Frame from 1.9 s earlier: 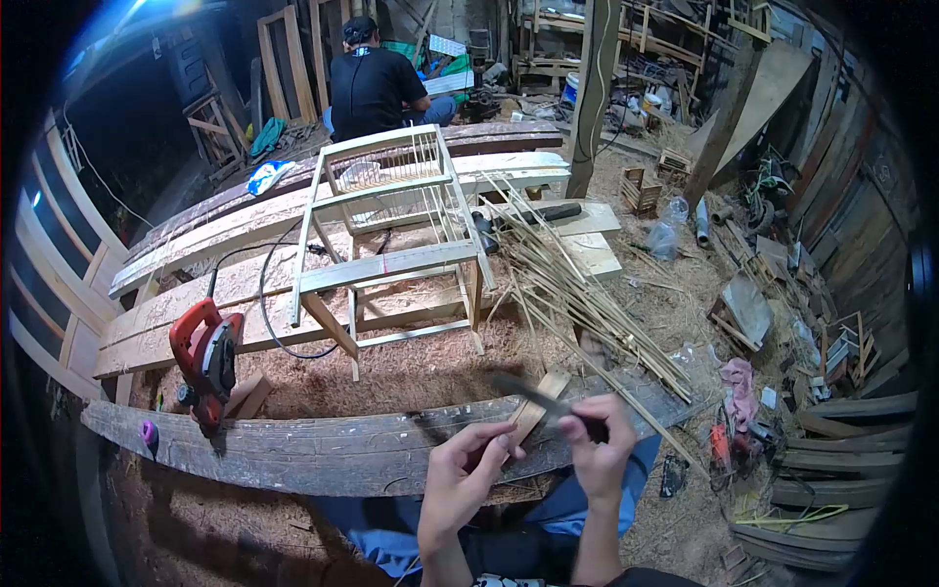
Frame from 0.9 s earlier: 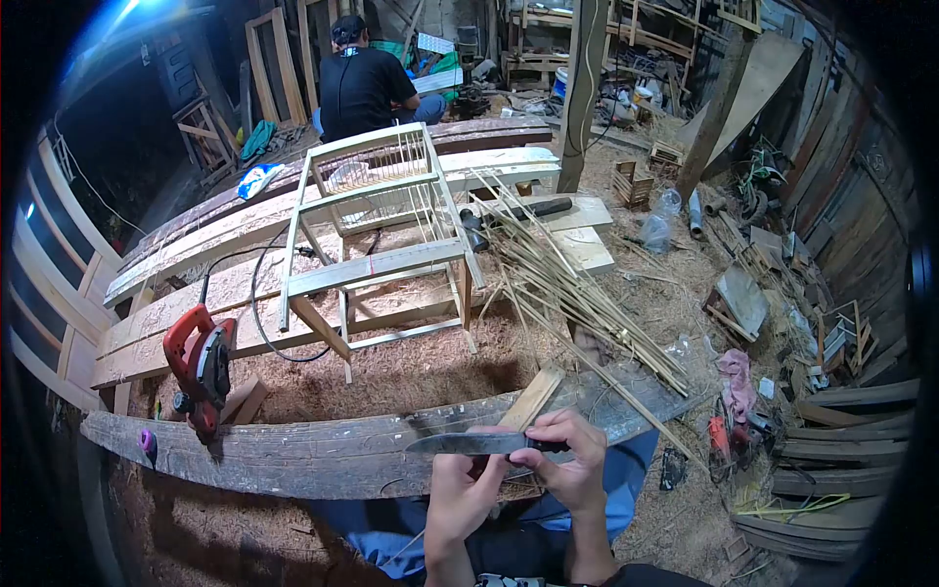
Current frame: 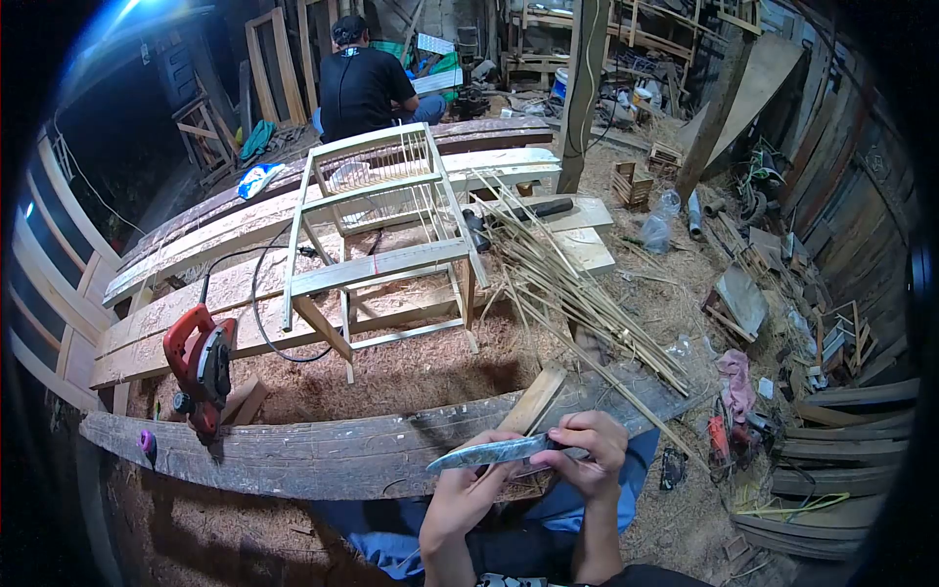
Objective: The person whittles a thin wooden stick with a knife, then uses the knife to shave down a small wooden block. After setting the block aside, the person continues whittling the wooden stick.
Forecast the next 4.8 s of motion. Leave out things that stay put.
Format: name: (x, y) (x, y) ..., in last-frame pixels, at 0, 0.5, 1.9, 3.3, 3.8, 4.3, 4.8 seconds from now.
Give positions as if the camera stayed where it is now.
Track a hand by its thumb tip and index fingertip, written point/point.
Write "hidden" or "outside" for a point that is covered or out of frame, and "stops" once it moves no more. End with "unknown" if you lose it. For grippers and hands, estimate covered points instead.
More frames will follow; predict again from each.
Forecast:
black-handled knife: (508, 451) (497, 444) (493, 438) (496, 442) (615, 381) (511, 428) (503, 433)
thin wooden stick: (484, 471) hidden hidden hidden (470, 443) (417, 518) (420, 519)
left hand: (518, 454)/(522, 440) (499, 438)/(506, 423) (498, 439)/(505, 425) (496, 450)/(505, 450) (468, 451)/(474, 429) (499, 441)/(507, 438) (504, 441)/(511, 431)
right hand: (529, 458)/(555, 434) (514, 457)/(545, 431) (509, 450)/(537, 430) (512, 452)/(540, 432) (619, 387)/(635, 389) (524, 437)/(551, 419) (530, 436)/(554, 422)

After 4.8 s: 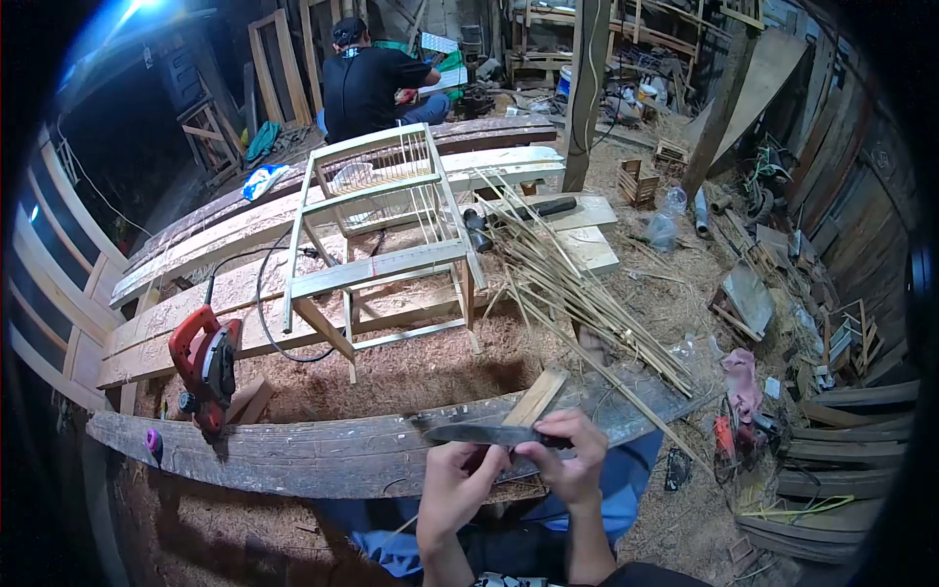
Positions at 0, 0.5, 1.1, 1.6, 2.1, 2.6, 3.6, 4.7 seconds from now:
black-handled knife: (500, 434) (492, 431) (551, 408) (533, 421) (524, 422) (532, 414) (579, 406) (488, 436)
thin wooden stick: (417, 518) (421, 513) (409, 508) (406, 509) (407, 503) (417, 501) (400, 499) (412, 519)
left hand: (502, 442)/(508, 432) (497, 442)/(501, 436) (489, 431)/(492, 423) (489, 432)/(492, 426) (491, 433)/(491, 430) (499, 431)/(499, 428) (482, 435)/(484, 428) (490, 437)/(490, 427)
right hand: (527, 437)/(552, 424) (509, 442)/(535, 427) (557, 421)/(585, 411) (540, 432)/(570, 419) (535, 430)/(562, 420) (546, 416)/(578, 410) (577, 416)/(605, 411) (506, 443)/(543, 430)

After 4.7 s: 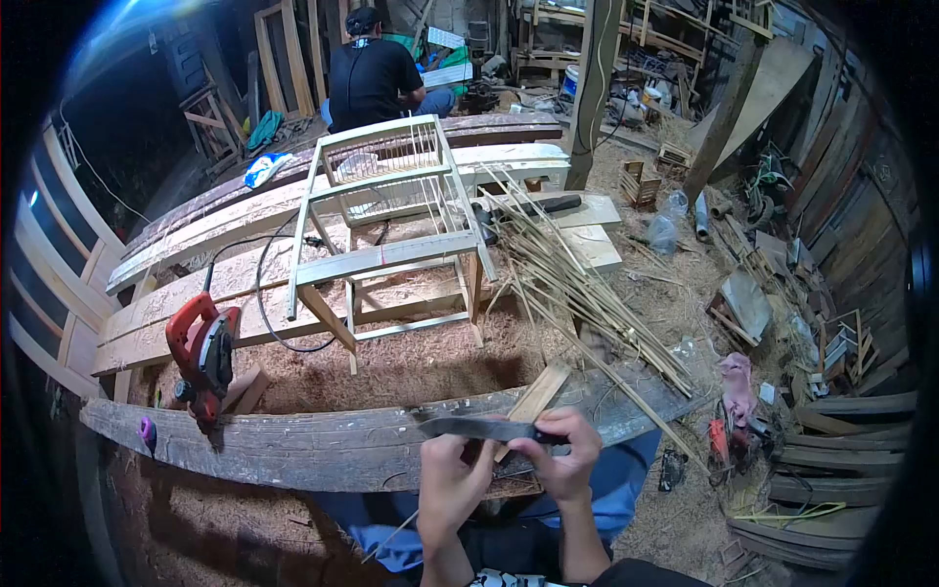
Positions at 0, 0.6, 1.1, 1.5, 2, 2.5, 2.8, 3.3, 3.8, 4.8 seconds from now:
black-handled knife: (494, 430) (560, 394) (554, 405) (522, 425) (607, 397) (510, 438) (521, 438) (544, 434) (557, 425) (613, 381)
thin wooden stick: (415, 514) (408, 509) (417, 503) (428, 501) (463, 447) (416, 510) (415, 508) (424, 514) (422, 535) hidden
left hand: (497, 431)/(497, 421) (492, 436)/(494, 420) (500, 431)/(506, 428) (511, 435)/(508, 438) (487, 430)/(493, 425) (508, 446)/(515, 423) (503, 445)/(511, 427) (524, 443)/(532, 420) (517, 430)/(525, 429) (494, 447)/(504, 436)
right hand: (512, 438)/(549, 425) (559, 405)/(587, 402) (555, 416)/(587, 407) (532, 434)/(568, 420) (607, 405)/(630, 405) (525, 447)/(560, 430) (534, 445)/(571, 427) (557, 442)/(596, 422) (560, 436)/(594, 415) (614, 392)/(630, 390)

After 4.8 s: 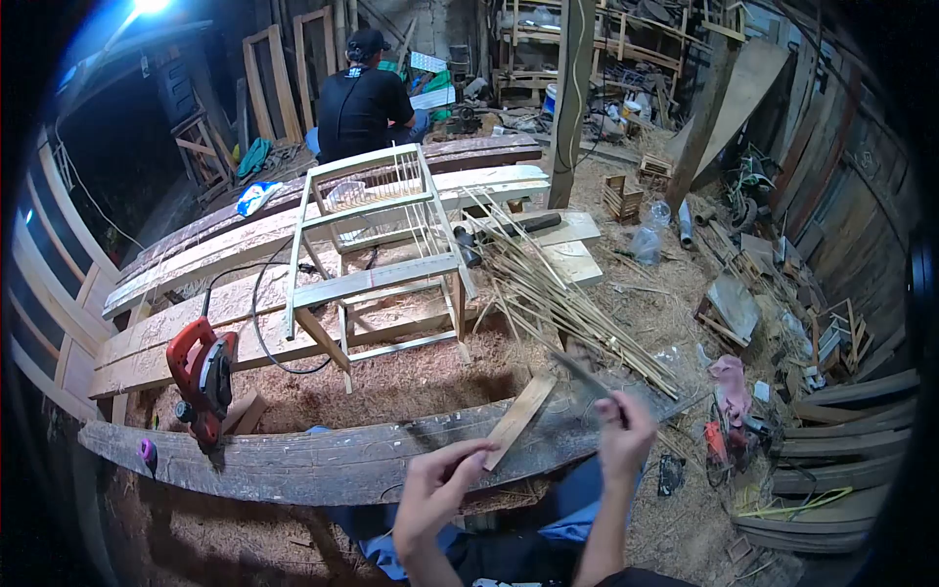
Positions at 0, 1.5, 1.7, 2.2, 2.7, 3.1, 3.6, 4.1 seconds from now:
black-handled knife: (594, 386) (513, 424) (579, 381) (495, 427) (575, 402) (495, 440) (513, 431) (540, 417)
thin wooden stick: hidden (417, 517) (418, 518) (421, 519) (466, 444) (444, 489) (416, 541) hidden
left hand: (482, 451)/(491, 441) (499, 441)/(505, 430) (476, 442)/(485, 422) (502, 436)/(508, 436) (488, 434)/(493, 415) (501, 447)/(511, 420) (508, 441)/(516, 419) (482, 438)/(488, 409)
right hand: (595, 396)/(612, 394) (525, 429)/(546, 417) (582, 391)/(598, 394) (508, 435)/(529, 425) (582, 406)/(589, 408) (510, 448)/(535, 435) (529, 437)/(553, 427) (550, 422)/(568, 416)

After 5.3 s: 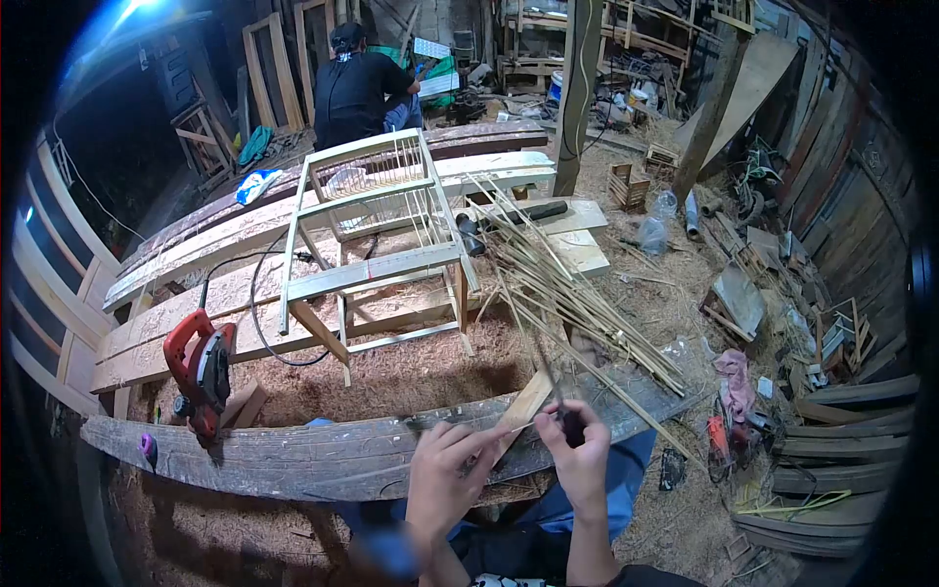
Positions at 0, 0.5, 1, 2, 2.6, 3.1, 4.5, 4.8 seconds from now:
black-handled knife: (558, 390) (591, 387) (581, 391) (529, 416) (508, 430) (513, 447) (510, 432) (527, 420)
thin wooden stick: (514, 429) (382, 395) (387, 384) (474, 359) (551, 349) (608, 317) (570, 323) (522, 343)
left hand: (497, 445)/(503, 428) (469, 423)/(454, 407) (508, 430)/(503, 424) (482, 418)/(490, 406) (510, 430)/(512, 415) (518, 447)/(524, 427) (526, 449)/(535, 449) (509, 434)/(513, 424)
right hand: (543, 413)/(548, 414) (551, 416)/(547, 425) (536, 420)/(536, 430) (511, 441)/(512, 440) (525, 440)/(546, 422) (531, 456)/(557, 433) (531, 444)/(549, 424) (541, 438)/(565, 418)

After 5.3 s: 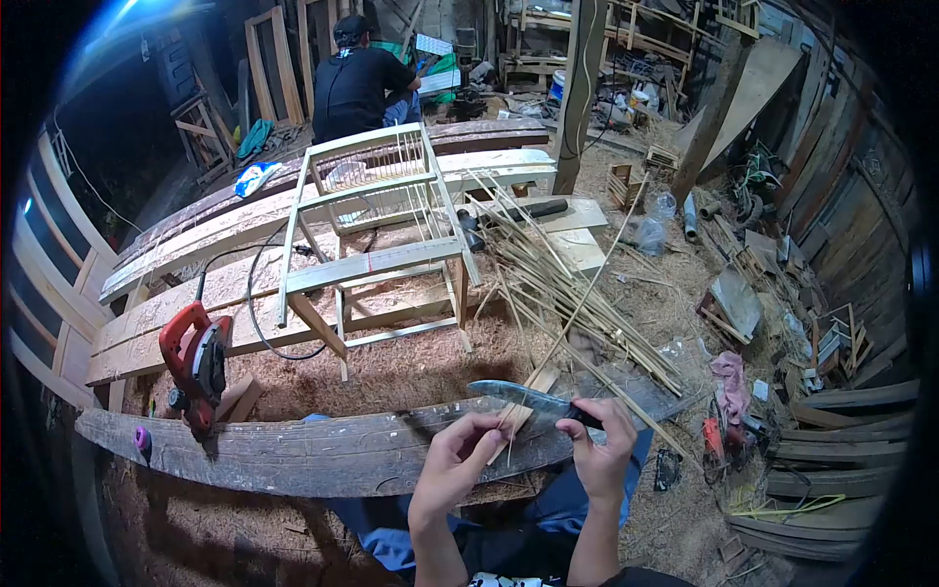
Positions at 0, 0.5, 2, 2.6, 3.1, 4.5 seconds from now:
black-handled knife: (543, 402) (516, 418) (644, 375) (542, 400) (518, 404) (479, 431)
thin wooden stick: (575, 313) (518, 353) (427, 307) (478, 312) (519, 321) (576, 318)
left hand: (499, 428)/(503, 412) (499, 426)/(509, 411) (393, 435)/(403, 422) (460, 407)/(470, 402) (477, 416)/(486, 407) (496, 436)/(501, 416)
right hand: (555, 418)/(578, 402) (535, 434)/(558, 415) (647, 390)/(654, 383) (553, 412)/(570, 402) (532, 420)/(550, 407) (509, 442)/(520, 426)

